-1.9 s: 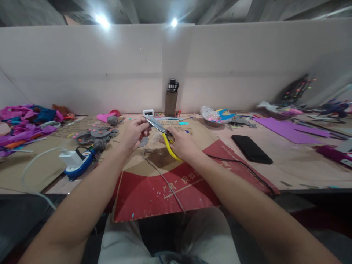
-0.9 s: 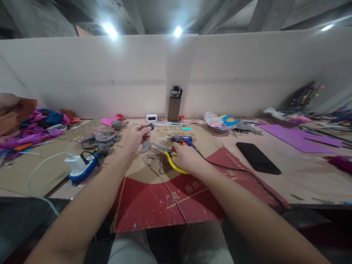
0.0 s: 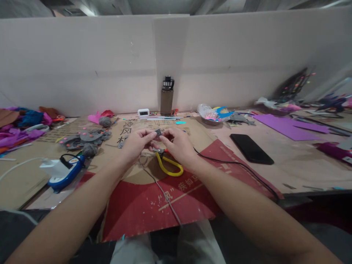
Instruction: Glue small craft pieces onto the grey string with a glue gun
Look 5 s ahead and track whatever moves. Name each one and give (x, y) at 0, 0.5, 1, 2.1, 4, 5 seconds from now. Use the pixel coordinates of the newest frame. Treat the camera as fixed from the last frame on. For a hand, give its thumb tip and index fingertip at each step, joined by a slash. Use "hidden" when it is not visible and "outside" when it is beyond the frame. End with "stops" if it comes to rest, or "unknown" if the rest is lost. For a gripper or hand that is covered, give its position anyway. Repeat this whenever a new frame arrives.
scissors with yellow and red handles: (166, 158) (166, 158) (166, 158) (166, 158) hidden (198, 136)
blue glue gun: (173, 137) (173, 137) (173, 137) (173, 137) (173, 137) (169, 120)
small blue and grey craft disc: (158, 133) (155, 129) (160, 131) (153, 131) (138, 126) (143, 131)
left hand: (159, 134)/(158, 137) (153, 130)/(153, 135) (149, 126)/(155, 136) (153, 130)/(152, 132) (138, 126)/(136, 126) (145, 132)/(142, 132)
right hand: (161, 136)/(162, 140) (178, 123)/(177, 132) (163, 133)/(165, 139) (164, 135)/(165, 140) unknown

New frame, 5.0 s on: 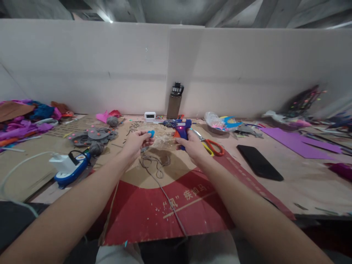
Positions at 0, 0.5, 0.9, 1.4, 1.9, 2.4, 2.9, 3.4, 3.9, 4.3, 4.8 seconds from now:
blue glue gun: (179, 125) (176, 128) (172, 129) (174, 130) (177, 127) (178, 126) (174, 130) (170, 134) stops
right hand: (176, 139)/(177, 132) (174, 139)/(175, 134) (173, 139)/(171, 134) (177, 139)/(175, 130) (174, 139)/(174, 133) (175, 138)/(174, 133) (172, 141)/(172, 136) (170, 145)/(169, 136) stops

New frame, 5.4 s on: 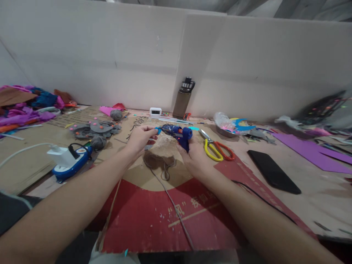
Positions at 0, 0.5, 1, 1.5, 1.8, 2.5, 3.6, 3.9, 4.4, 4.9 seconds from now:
blue glue gun: (180, 133) (181, 132) (183, 137) (175, 147) (175, 147) (175, 147) hidden hidden hidden hidden
small blue and grey craft disc: (158, 130) (158, 130) (151, 120) (147, 120) (149, 120) (161, 130) (168, 136) stops
grey string: (162, 167) (162, 167) (162, 167) (162, 167) (159, 181) (175, 167) (178, 164) stops
left hand: (161, 130)/(157, 131) (160, 130)/(157, 131) (152, 120)/(149, 122) (149, 119)/(145, 121) (149, 121)/(147, 122) (163, 131)/(161, 130) (170, 136)/(169, 137) stops
right hand: (179, 144)/(177, 133) (180, 143)/(179, 133) (185, 143)/(188, 142) (145, 164)/(148, 163) (149, 158)/(150, 163) (177, 130)/(176, 133) (174, 134)/(173, 136) stops

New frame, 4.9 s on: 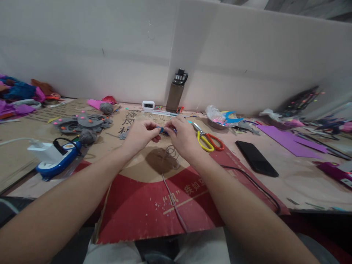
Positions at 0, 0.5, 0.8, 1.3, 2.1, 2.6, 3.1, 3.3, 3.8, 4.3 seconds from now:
right hand: (167, 128)/(166, 130) (168, 125)/(167, 131) (168, 126)/(169, 133) (167, 123)/(173, 133) (167, 123)/(175, 134) (166, 123)/(172, 134) stops

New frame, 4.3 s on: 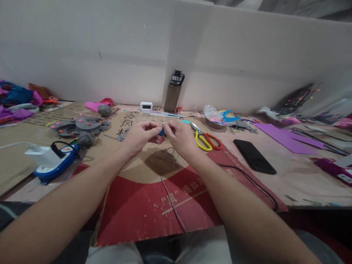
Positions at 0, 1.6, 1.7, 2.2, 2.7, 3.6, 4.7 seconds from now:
blue glue gun: hidden hidden hidden (178, 113) (178, 113) hidden (167, 120)
small blue and grey craft disc: (162, 132) (158, 129) (157, 129) (140, 116) (139, 115) (143, 114) (143, 116)
grey string: (168, 156) (169, 155) (168, 155) (154, 161) (152, 156) (154, 154) (157, 156)
left hand: (163, 128)/(162, 130) (160, 126)/(157, 128) (159, 126)/(156, 128) (140, 112)/(138, 114) (138, 110)/(136, 114) (143, 112)/(141, 115) (143, 113)/(142, 115)
right hand: (165, 125)/(168, 134) (163, 128)/(162, 129) (161, 129)/(161, 131) (154, 134)/(141, 112) (176, 152)/(151, 170) unknown

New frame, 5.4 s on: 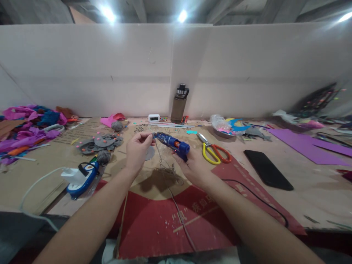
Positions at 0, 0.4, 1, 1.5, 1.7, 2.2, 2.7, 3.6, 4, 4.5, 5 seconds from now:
blue glue gun: (174, 144) (174, 144) (174, 144) (174, 144) (174, 145) (174, 145) (174, 145) (181, 149) (196, 160) stops
small blue and grey craft disc: (153, 136) (153, 136) (153, 136) (152, 136) (153, 136) (152, 135) (152, 135) (153, 140) (158, 141) (164, 142) (165, 144)
left hand: (153, 135)/(152, 135) (152, 135)/(152, 135) (152, 135)/(152, 135) (151, 134)/(151, 135) (151, 134)/(151, 135) (151, 134)/(151, 135) (151, 133)/(150, 134) (156, 142)/(159, 140) (158, 141)/(159, 140) (164, 140)/(164, 139) (164, 144)/(166, 141)
right hand: (175, 154)/(172, 143) (175, 154)/(172, 142) (175, 154)/(172, 141) (175, 155)/(172, 141) (175, 155)/(172, 141) (175, 155)/(172, 142) (175, 155)/(172, 142) (181, 144)/(184, 144) (163, 143)/(165, 143) (168, 140)/(169, 144) (170, 140)/(170, 143)

